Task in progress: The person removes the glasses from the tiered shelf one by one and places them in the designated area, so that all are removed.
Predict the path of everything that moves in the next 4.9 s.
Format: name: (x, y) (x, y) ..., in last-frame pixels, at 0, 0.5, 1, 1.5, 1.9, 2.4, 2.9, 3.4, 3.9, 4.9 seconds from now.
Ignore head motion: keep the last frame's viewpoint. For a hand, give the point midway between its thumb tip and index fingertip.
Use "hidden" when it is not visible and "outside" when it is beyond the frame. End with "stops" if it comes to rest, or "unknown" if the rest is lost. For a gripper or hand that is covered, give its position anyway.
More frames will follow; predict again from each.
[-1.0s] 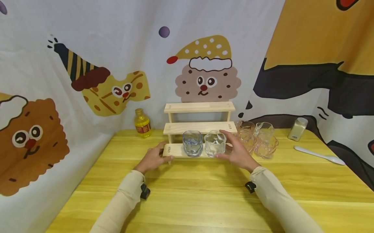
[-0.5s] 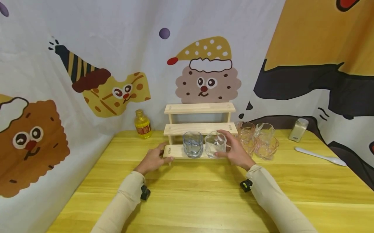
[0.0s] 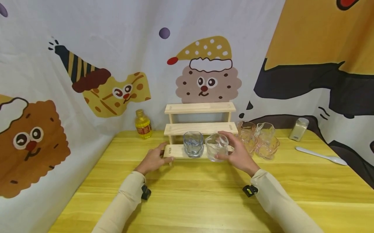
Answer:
clear glass cup: (217, 148) (232, 151) (251, 158) (254, 161) stops
right hand: (217, 145) (233, 148) (252, 152) (254, 156) (253, 159) (254, 160) (247, 156) (217, 154) (203, 147) (195, 144)

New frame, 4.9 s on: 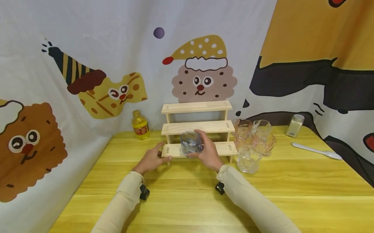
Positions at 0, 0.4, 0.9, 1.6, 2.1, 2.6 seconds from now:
gray-blue glass cup: (191, 144) (196, 146) (216, 153) (246, 174) (272, 174) (276, 164)
right hand: (192, 143) (197, 146) (218, 153) (247, 172) (273, 171) (278, 164)

